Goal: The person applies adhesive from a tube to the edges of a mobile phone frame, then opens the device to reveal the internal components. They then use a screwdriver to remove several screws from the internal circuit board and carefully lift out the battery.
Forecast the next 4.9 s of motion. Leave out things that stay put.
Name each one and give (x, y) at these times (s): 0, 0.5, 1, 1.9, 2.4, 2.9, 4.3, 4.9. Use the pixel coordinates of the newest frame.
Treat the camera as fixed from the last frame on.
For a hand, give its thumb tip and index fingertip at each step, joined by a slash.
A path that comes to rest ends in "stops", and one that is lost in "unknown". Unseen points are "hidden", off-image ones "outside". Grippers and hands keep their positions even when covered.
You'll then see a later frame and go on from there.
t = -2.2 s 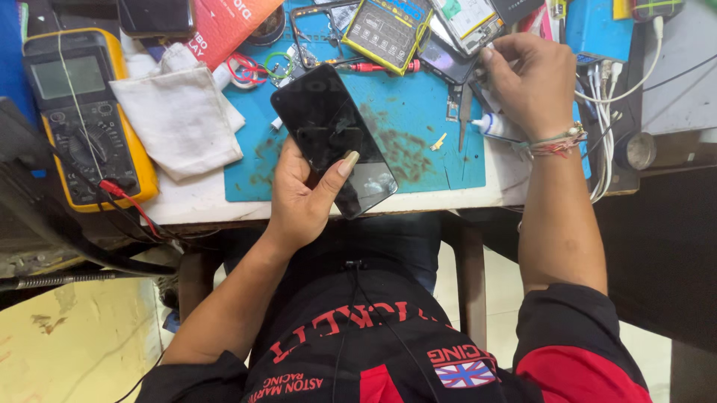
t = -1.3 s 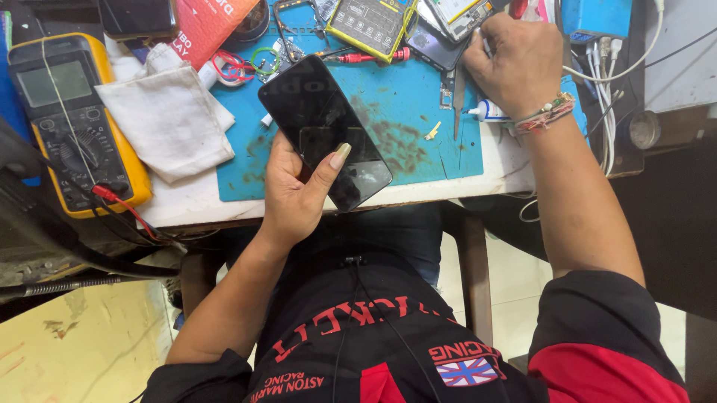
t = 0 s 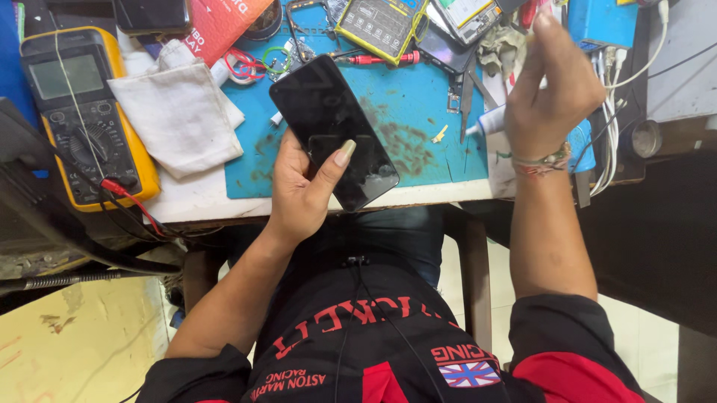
black smartphone: (334, 132) (326, 131) (323, 128) (367, 189) (409, 247) (304, 153) (380, 158) (380, 158)
white charging cable: hidden hidden (552, 175) (547, 164) (526, 172) (527, 172) (507, 152) (507, 152)
white and blue glue tube: (493, 121) (526, 87) (535, 86) stops
left hand: (346, 152)/(337, 116) (339, 155)/(322, 114) (336, 152)/(317, 108) (364, 192)/(385, 158) (406, 271)/(421, 252) (297, 162)/(300, 129) (289, 143)/(264, 116) (282, 121)/(272, 109)
right hand: (538, 24)/outside (558, 18)/outside outside (483, 179)/(484, 165) (420, 179)/(399, 161) (394, 216)/(378, 215) (443, 140)/(462, 119) (491, 103)/(516, 92)

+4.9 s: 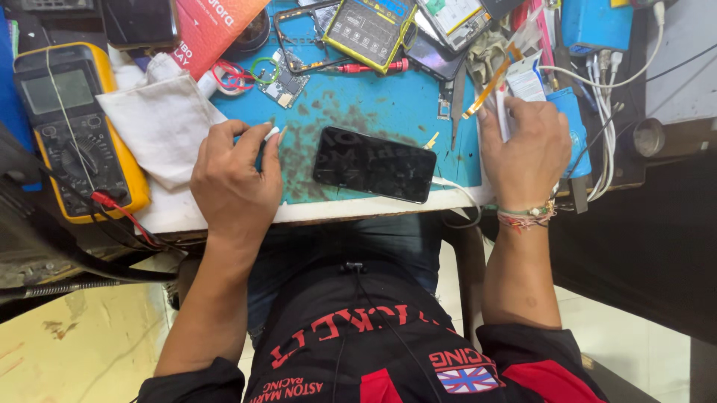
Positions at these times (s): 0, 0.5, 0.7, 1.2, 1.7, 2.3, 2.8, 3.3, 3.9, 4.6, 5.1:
white and blue glue tube: (525, 83) (525, 83) (525, 83) (525, 83) (456, 140) (308, 204) (308, 201) stops
small white glue cap: (272, 133) (374, 190) (414, 212) hidden hidden (467, 156) (430, 161) (401, 178) (385, 190) (389, 189) (383, 191)
left hand: (277, 138)/(267, 126) (403, 211)/(400, 193) (411, 231)/(403, 205) (358, 208)/(329, 143) (374, 219)/(367, 188) (329, 209)/(322, 171) (323, 204)/(316, 171) stops
right hand: (485, 115)/(510, 105) (410, 191)/(396, 177) (426, 197)/(413, 188) (523, 145)/(555, 128) (488, 173)/(509, 157) (480, 153)/(487, 117) (433, 174)/(439, 141) (402, 186)/(399, 166) (389, 193)/(391, 183) (392, 190)/(394, 182) (386, 192)/(388, 188)

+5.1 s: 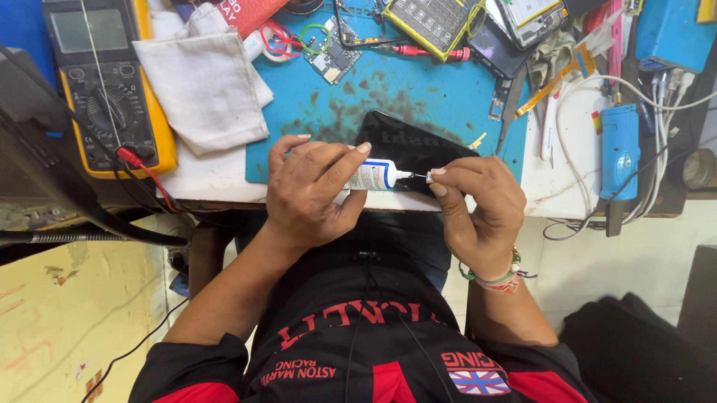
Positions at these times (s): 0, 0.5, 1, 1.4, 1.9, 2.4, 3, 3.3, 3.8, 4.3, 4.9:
black smartphone: (416, 153) (416, 153) (416, 153) (410, 153) (411, 148) (393, 133) (393, 134) (396, 134) (396, 154) stops
white charging cable: (577, 176) (577, 176) (577, 176) (577, 176) (577, 176) (607, 192) (598, 190) (601, 194) (591, 187) (568, 176) (565, 170)
right hand: (434, 179)/(439, 175) (433, 183)/(440, 175) (407, 172)/(412, 186) (410, 185)/(429, 169) (418, 184)/(449, 130) (461, 164)/(475, 139) (475, 156)/(472, 142) (450, 160)/(466, 138) (442, 163)/(459, 147) (412, 196)/(444, 164) (410, 193)/(471, 156)

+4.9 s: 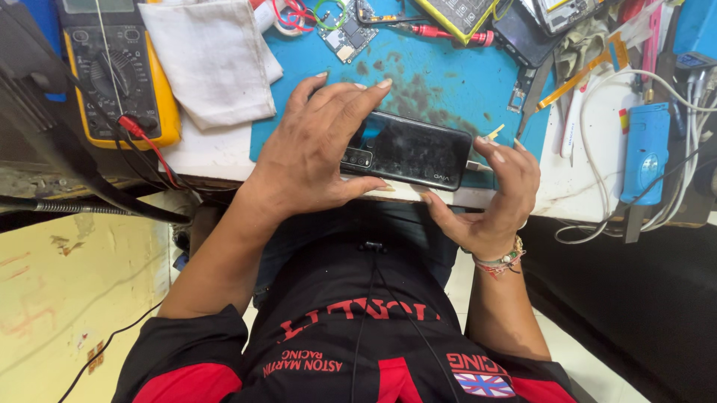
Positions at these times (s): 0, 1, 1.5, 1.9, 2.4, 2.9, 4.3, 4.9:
black smartphone: (408, 150) (419, 128) (422, 102) (421, 109) (421, 111) (424, 113) stops
white charging cable: (596, 174) (600, 195) (606, 195) (602, 198) (602, 196) (608, 196) stops
left hand: (380, 188)/(384, 80) (405, 143)/(373, 82) (389, 118)/(365, 35) (392, 126)/(368, 41) (396, 130)/(371, 41) (395, 133)/(373, 44) (380, 125)/(375, 44) (381, 125)/(377, 43)
right hand: (425, 189)/(492, 153) (465, 162)/(497, 131) (468, 149)/(504, 119) (467, 151)/(499, 122) (471, 150)/(504, 120) (475, 158)/(515, 143) (455, 157)/(482, 139) (458, 155)/(484, 139)

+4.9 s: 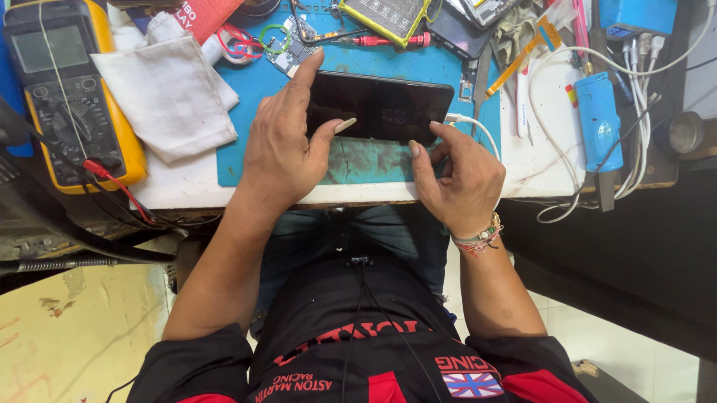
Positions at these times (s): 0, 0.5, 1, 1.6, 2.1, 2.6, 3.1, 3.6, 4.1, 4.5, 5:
black smartphone: (379, 107) (379, 109) (380, 108) (378, 110) (378, 105) (378, 108) (379, 116) (353, 155) (409, 210) (409, 203) (413, 203)
left hand: (337, 127)/(314, 50) (337, 127)/(314, 50) (337, 128)/(314, 51) (336, 127)/(312, 48) (336, 126)/(312, 48) (335, 128)/(309, 51) (340, 129)/(319, 63) (315, 169)/(306, 154) (373, 225)/(360, 166) (397, 211)/(401, 188) (406, 210)/(411, 186)
right hand: (415, 144)/(435, 124) (416, 144)/(434, 126) (417, 144)/(436, 127) (416, 145)/(440, 119) (421, 144)/(452, 120) (424, 148)/(440, 171) (443, 134)/(454, 115) (527, 205)/(532, 201) (428, 220)/(430, 191) (413, 198)/(411, 167) (408, 196)/(413, 165)

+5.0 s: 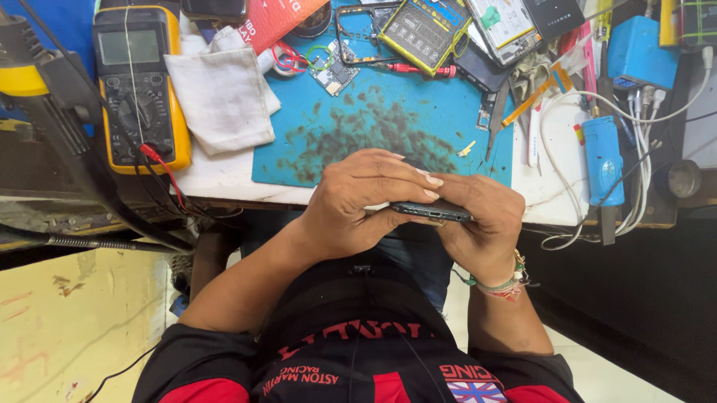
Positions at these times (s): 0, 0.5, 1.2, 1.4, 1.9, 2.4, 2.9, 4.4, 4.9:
black smartphone: (430, 212) (397, 234) (384, 283) (384, 286) (380, 290) (380, 287) (376, 269) (403, 148) (389, 153)
left hand: (424, 217)/(432, 194) (406, 273)/(424, 215) (364, 292)/(406, 259) (371, 293)/(407, 261) (364, 296)/(403, 263) (361, 295)/(400, 259) (354, 283)/(381, 245) (403, 179)/(447, 102) (423, 199)/(330, 82)
right hand: (425, 206)/(433, 178) (409, 244)/(444, 209) (394, 291)/(425, 270) (394, 290)/(421, 275) (387, 299)/(400, 290) (386, 303)/(391, 300) (381, 290)/(380, 284) (425, 155)/(429, 125) (439, 192)/(432, 162)

